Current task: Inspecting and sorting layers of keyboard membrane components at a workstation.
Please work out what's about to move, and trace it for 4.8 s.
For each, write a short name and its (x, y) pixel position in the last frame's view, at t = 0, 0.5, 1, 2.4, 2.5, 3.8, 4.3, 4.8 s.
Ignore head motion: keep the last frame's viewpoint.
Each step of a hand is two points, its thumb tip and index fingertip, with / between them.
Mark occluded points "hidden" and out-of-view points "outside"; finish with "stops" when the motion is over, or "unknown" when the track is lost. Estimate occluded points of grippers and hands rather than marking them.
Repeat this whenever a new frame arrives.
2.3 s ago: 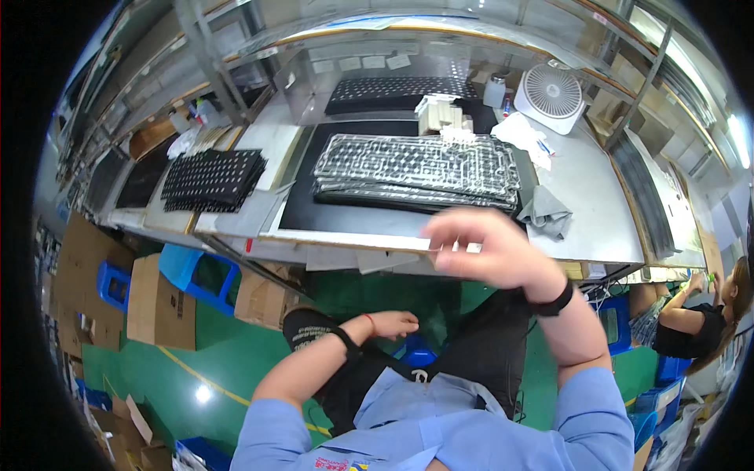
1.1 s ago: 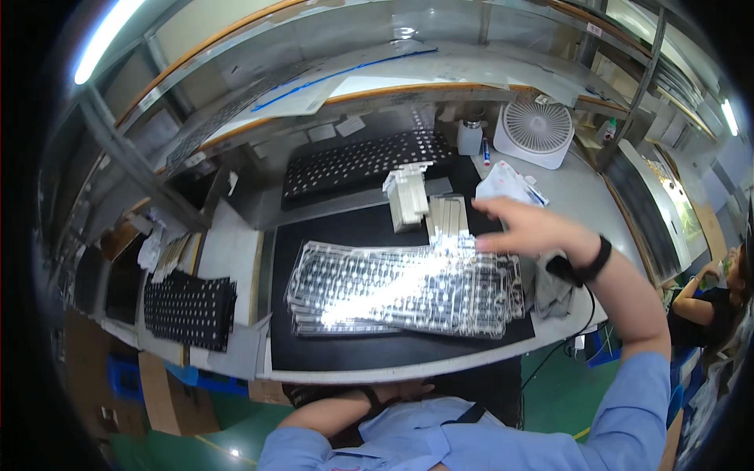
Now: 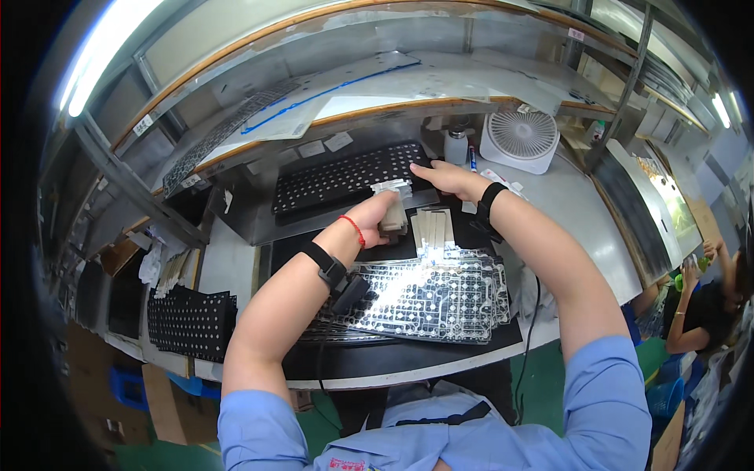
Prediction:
thick stack of black keyboard membranes with ribbon tails: (351, 179) (350, 179) (333, 180) (380, 260) (384, 268) (390, 284) (383, 277) (400, 258)
left hand: (394, 195)/(402, 204) (393, 194)/(399, 197) (391, 169)/(393, 166) (302, 273)/(315, 235) (306, 278)/(321, 239) (266, 254)/(281, 252) (282, 285)/(279, 260) (272, 256)/(275, 240)
right hand: (412, 166)/(426, 172) (405, 177)/(422, 157) (416, 189)/(398, 145) (476, 251)/(465, 204) (478, 262)/(464, 214) (478, 286)/(499, 218) (464, 300)/(487, 237) (492, 291)/(513, 240)

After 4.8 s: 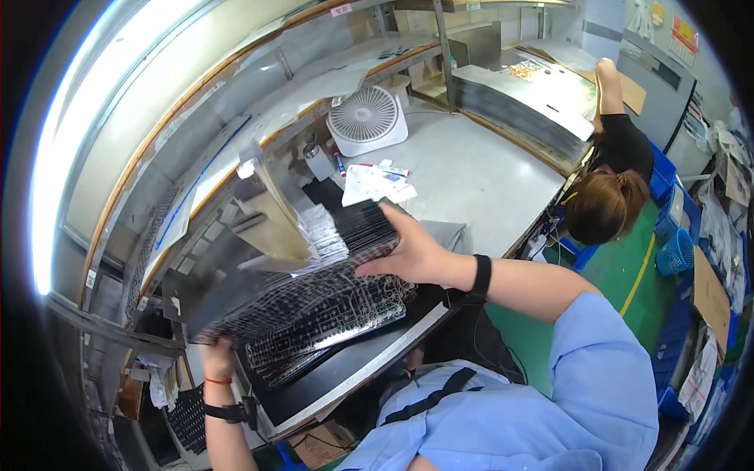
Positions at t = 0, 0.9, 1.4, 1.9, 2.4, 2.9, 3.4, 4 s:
thick stack of black keyboard membranes with ribbon tails: (300, 280) (437, 216) (456, 215) (497, 148) (503, 159) (505, 154) (501, 154) (495, 145)
left hand: (221, 328)/(218, 315) (311, 160)/(330, 154) (352, 152)/(364, 149) (445, 105)/(441, 101) (436, 108)/(434, 115) (486, 140)/(472, 160) (527, 185)/(530, 206) (556, 172)/(569, 182)
right hand: (363, 269)/(361, 217) (530, 249)/(543, 225) (531, 248)/(537, 236) (551, 178)/(553, 178) (547, 168)/(551, 173) (543, 203)/(581, 163) (561, 153)/(550, 167) (559, 139)/(551, 157)

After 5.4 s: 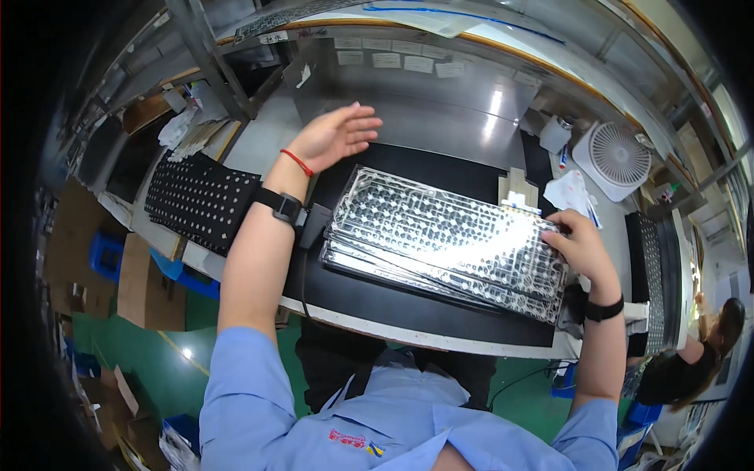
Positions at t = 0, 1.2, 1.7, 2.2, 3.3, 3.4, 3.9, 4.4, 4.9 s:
keyboard membrane sheet with silver circuits and black back: (448, 233) (481, 185) (482, 157) hidden (463, 117) stops
keyboard membrane sheet with silver circuits and black back: hidden (467, 229) (467, 229) (467, 229) (472, 216) (473, 214) (469, 199) (479, 177) (486, 145)
left hand: (353, 105)/(373, 115) (378, 130)/(391, 138) (364, 129)/(373, 129) (346, 108)/(362, 119) (361, 122)/(377, 127) (366, 129)/(381, 136) (373, 136)/(383, 138) (375, 139)/(381, 139) (367, 132)/(370, 133)
right hand: (548, 236)/(551, 220) (568, 197)/(567, 188) (572, 196)/(566, 194) (584, 190)/(579, 188) (562, 206)/(558, 199) (564, 204)/(559, 198) (570, 197)/(565, 192) (579, 192)/(573, 184) (588, 190)/(577, 189)

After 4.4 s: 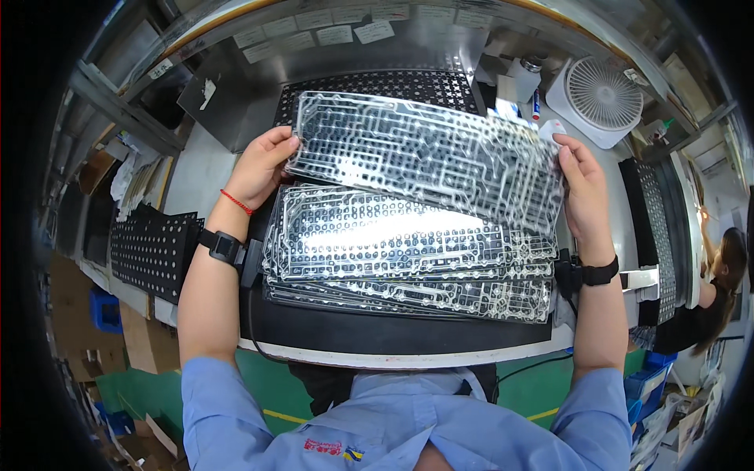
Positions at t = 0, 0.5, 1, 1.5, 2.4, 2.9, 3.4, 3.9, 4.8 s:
keyboard membrane sheet with silver circuits and black back: (426, 155) (428, 113) (421, 139) (432, 136) (427, 118) (422, 153) (375, 90) stops
keyboard membrane sheet with silver circuits and black back: (412, 234) (412, 234) (412, 234) (412, 234) (412, 234) (412, 234) (409, 229) (429, 167) (432, 176)
left hand: (296, 139)/(306, 136) (286, 134)/(289, 133) (275, 130)/(285, 117) (287, 133)/(297, 127) (285, 134)/(290, 127) (291, 132)/(302, 136) (265, 121)/(275, 123) (297, 139)/(310, 141) (301, 145)/(311, 144)
right hand: (561, 150)/(552, 140) (572, 146)/(558, 146) (566, 148)/(558, 141) (559, 152)/(549, 149) (576, 144)/(560, 148) (552, 162)/(555, 134) (528, 177)/(523, 178) (553, 154)/(546, 153) (518, 192)/(544, 142)

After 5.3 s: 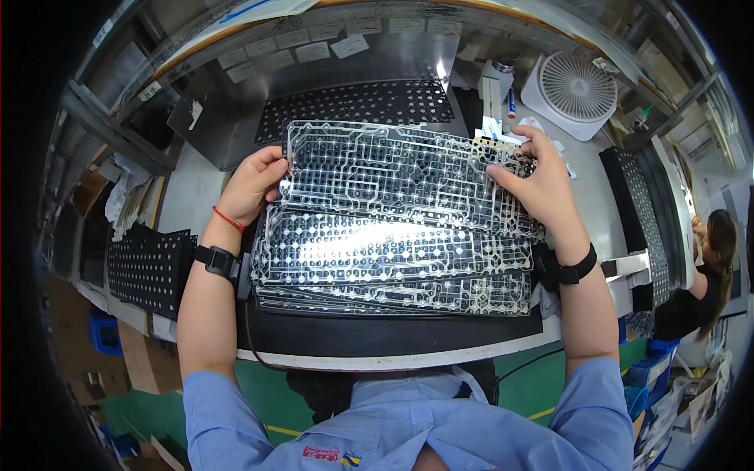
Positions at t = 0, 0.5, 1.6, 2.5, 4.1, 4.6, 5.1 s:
keyboard membrane sheet with silver circuits and black back: (409, 175) (408, 173) (394, 150) (396, 146) (408, 133) (403, 152) (356, 101)
left hand: (285, 160)/(296, 158) (285, 157)/(294, 156) (277, 151)/(287, 150) (267, 148)/(278, 147) (257, 142)/(272, 143) (269, 145)/(277, 150) (245, 141)/(257, 136)
right hand: (495, 170)/(516, 131) (586, 131)/(591, 115) (539, 155)/(530, 171) (536, 156)/(529, 163) (548, 155)/(533, 161) (535, 166)/(532, 147) (504, 194)/(498, 181)

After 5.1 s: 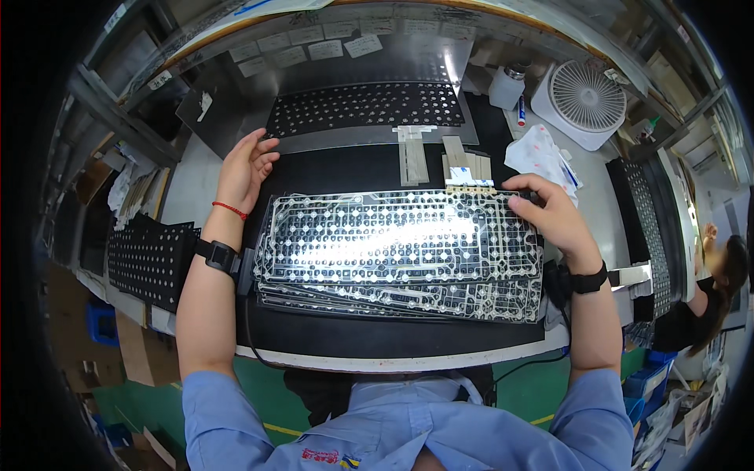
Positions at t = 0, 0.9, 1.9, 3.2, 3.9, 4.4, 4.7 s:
keyboard membrane sheet with silver circuits and black back: (401, 237) (422, 183) (416, 141) (417, 153) (412, 140) stops
left hand: (254, 136)/(266, 132) (292, 153)/(301, 155) (265, 129)/(270, 138) (224, 118)/(235, 98) (305, 183)/(327, 163) (312, 183)/(314, 152) (209, 114)/(212, 92)
right hand: (513, 200)/(507, 187) (537, 169)/(533, 157) (562, 161)/(551, 160) (550, 163)/(539, 152) stops

